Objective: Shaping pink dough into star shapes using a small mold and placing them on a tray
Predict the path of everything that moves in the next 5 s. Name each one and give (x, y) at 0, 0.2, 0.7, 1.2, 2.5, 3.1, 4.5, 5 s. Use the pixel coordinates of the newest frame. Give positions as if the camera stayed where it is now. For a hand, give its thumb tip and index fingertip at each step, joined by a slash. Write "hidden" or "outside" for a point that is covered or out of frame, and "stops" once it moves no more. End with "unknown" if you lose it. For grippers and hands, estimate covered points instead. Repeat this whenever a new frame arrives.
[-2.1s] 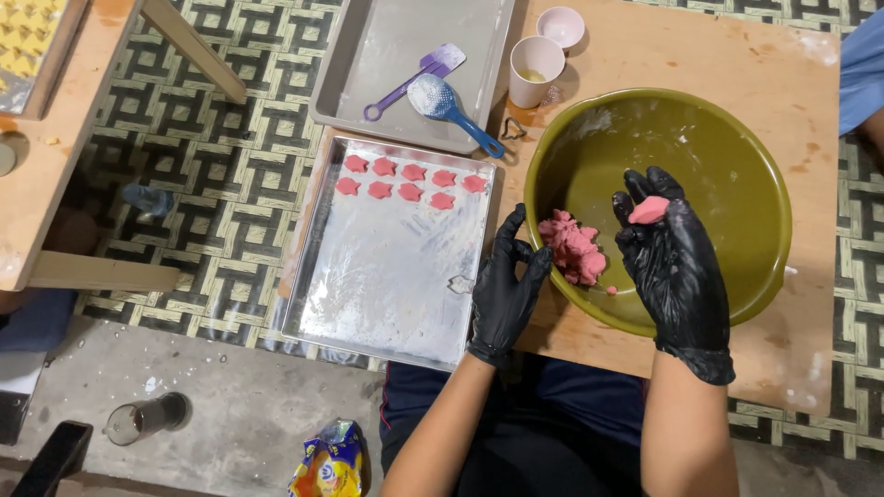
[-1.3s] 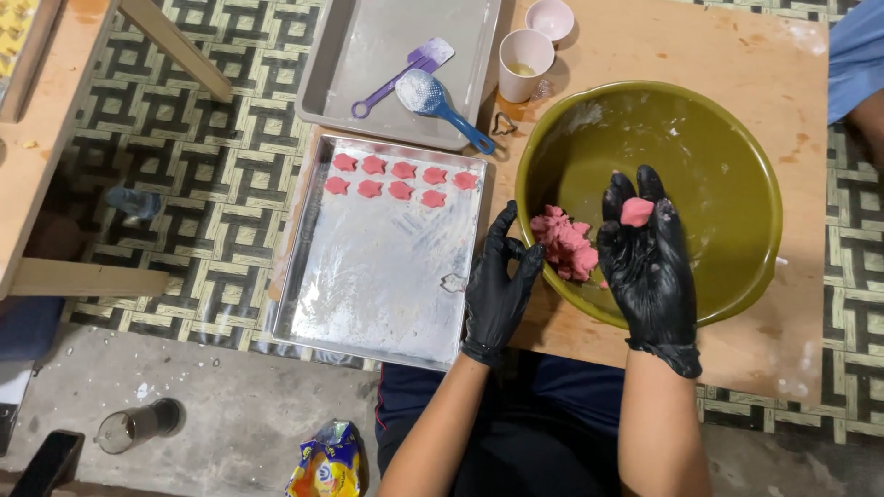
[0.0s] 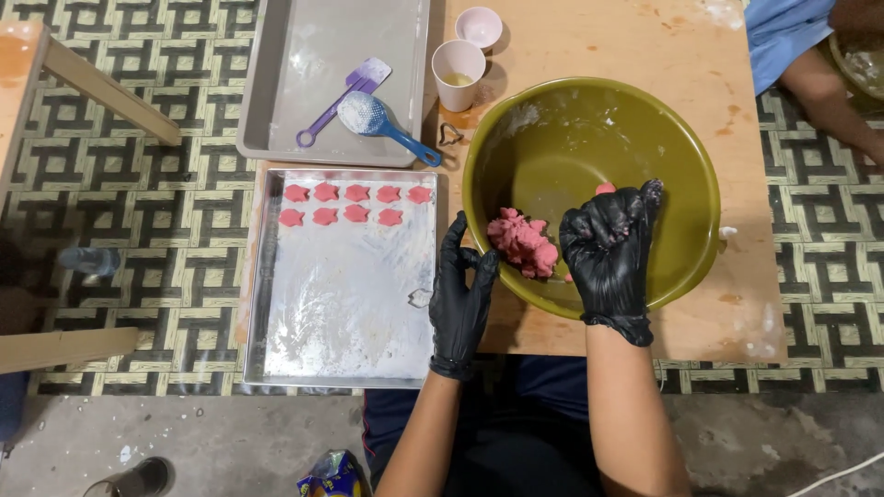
small pink dough ball: (596, 202) (600, 200) (607, 214) (622, 213) (615, 209) (610, 209) (629, 220) (602, 204)
right hand: (656, 191)/(633, 225) (629, 180)/(603, 171) (643, 185)/(617, 192) (653, 187)/(630, 184) (650, 192)/(626, 170) (641, 188)/(621, 169) (660, 196)/(630, 187) (624, 194)/(613, 172)

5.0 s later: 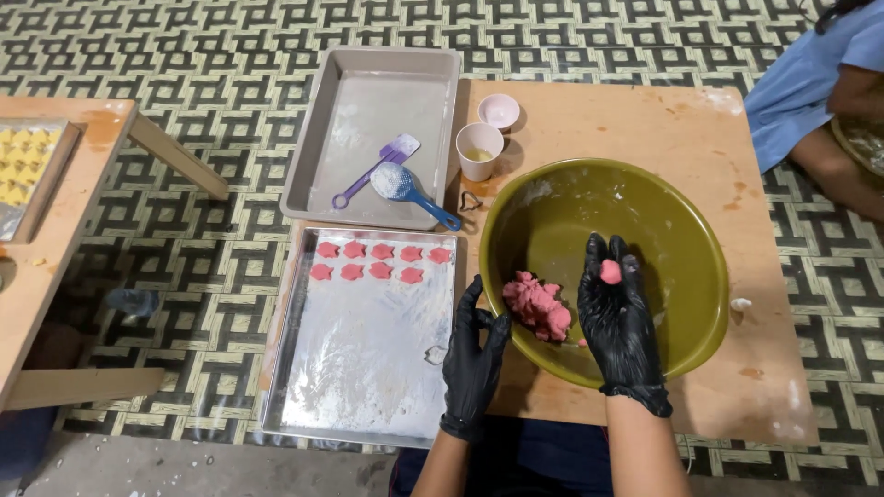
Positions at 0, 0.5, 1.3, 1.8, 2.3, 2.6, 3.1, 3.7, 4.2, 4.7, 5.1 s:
small pink dough ball: (610, 272) (647, 257) (613, 246) (662, 279) (646, 279) (644, 277) (653, 270) (647, 271) (657, 272) (611, 224) (595, 238)
right hand: (630, 264)/(620, 243) (685, 244)/(653, 230) (659, 244)/(633, 228) (683, 246)/(663, 268) (676, 246)/(660, 254) (676, 245)/(656, 265) (676, 247)/(664, 258) (674, 251)/(653, 248) (684, 251)/(662, 250) (599, 231)/(595, 216) (586, 239)/(579, 236)

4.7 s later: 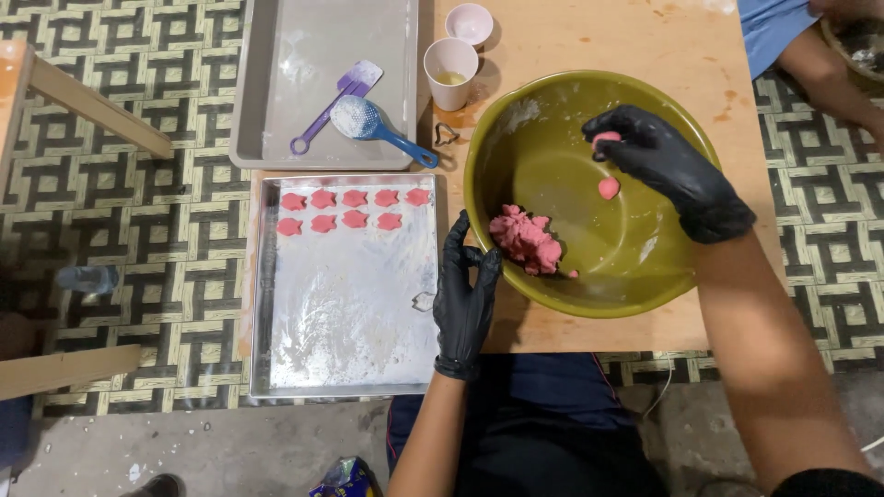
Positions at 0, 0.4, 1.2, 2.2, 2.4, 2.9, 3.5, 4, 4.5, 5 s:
small pink dough ball: (605, 141) (585, 161) stops
small pink dough ball: hidden hidden hidden (513, 206) (512, 205) (516, 211) (526, 170) (515, 212) (515, 210) (509, 205)
right hand: (595, 148)/(589, 131) (576, 161)/(568, 159) (516, 240)/(511, 220) (508, 221)/(500, 195) (504, 224)/(496, 200) (503, 230)/(501, 205) (528, 182)/(518, 154) (503, 232)/(500, 208) (507, 223)/(506, 215) (500, 213)/(499, 201)

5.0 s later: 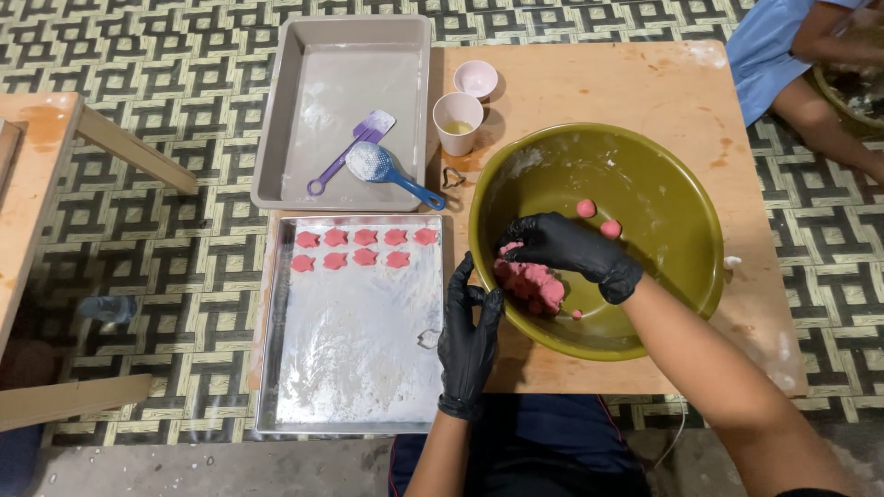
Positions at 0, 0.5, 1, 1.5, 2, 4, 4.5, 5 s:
small pink dough ball: (511, 248) (518, 251) (524, 228) (552, 195) (534, 234) hidden (548, 225) (525, 216)
right hand: (502, 256)/(502, 244) (511, 271)/(502, 248) (520, 246)/(511, 214) (552, 200)/(541, 191) (537, 218)/(522, 220) (562, 179)/(562, 214) (546, 186)/(531, 209) (576, 220)/(523, 201)

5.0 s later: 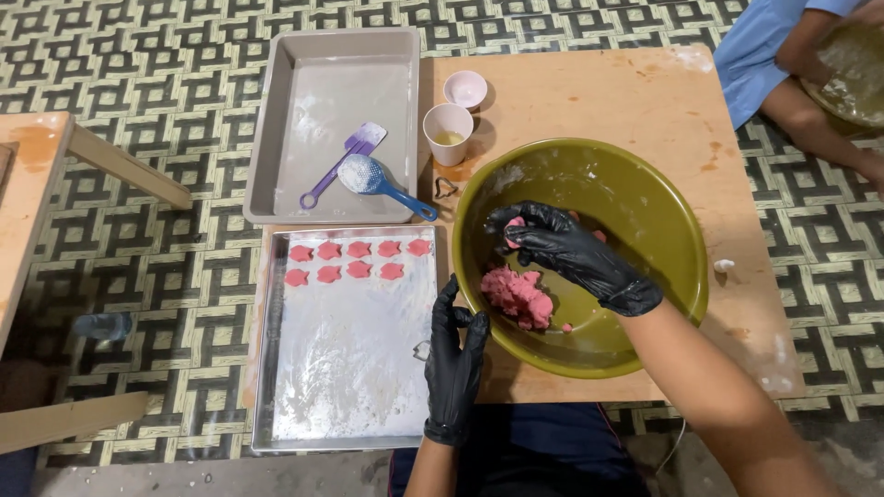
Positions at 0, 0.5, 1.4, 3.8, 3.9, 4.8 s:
small pink dough ball: (515, 229) (525, 228) (544, 226) (523, 224) (543, 215) (559, 223)
right hand: (566, 233)/(513, 214) (555, 204)/(540, 239) (545, 194)/(532, 215) (541, 218)/(510, 225) (546, 187)/(522, 213) (547, 185)/(545, 213)

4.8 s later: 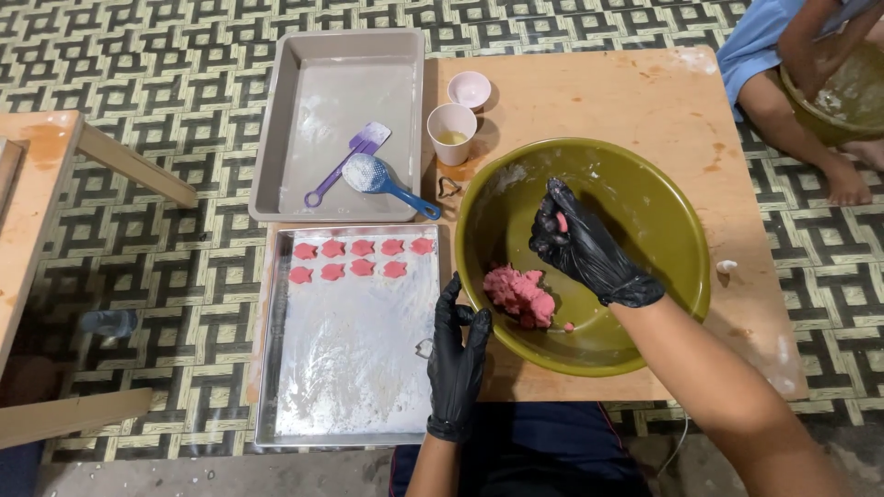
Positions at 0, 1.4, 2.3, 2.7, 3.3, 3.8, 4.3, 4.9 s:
small pink dough ball: (561, 221) (558, 215) (546, 214) (545, 226) (539, 226) (535, 217) (518, 211) (563, 187)
right hand: (549, 182)/(546, 210) (560, 180)/(536, 205) (554, 185)/(520, 209) (542, 196)/(532, 225) (535, 192)/(535, 224) (535, 202)/(505, 211) (550, 196)/(520, 203) (557, 192)/(559, 174)

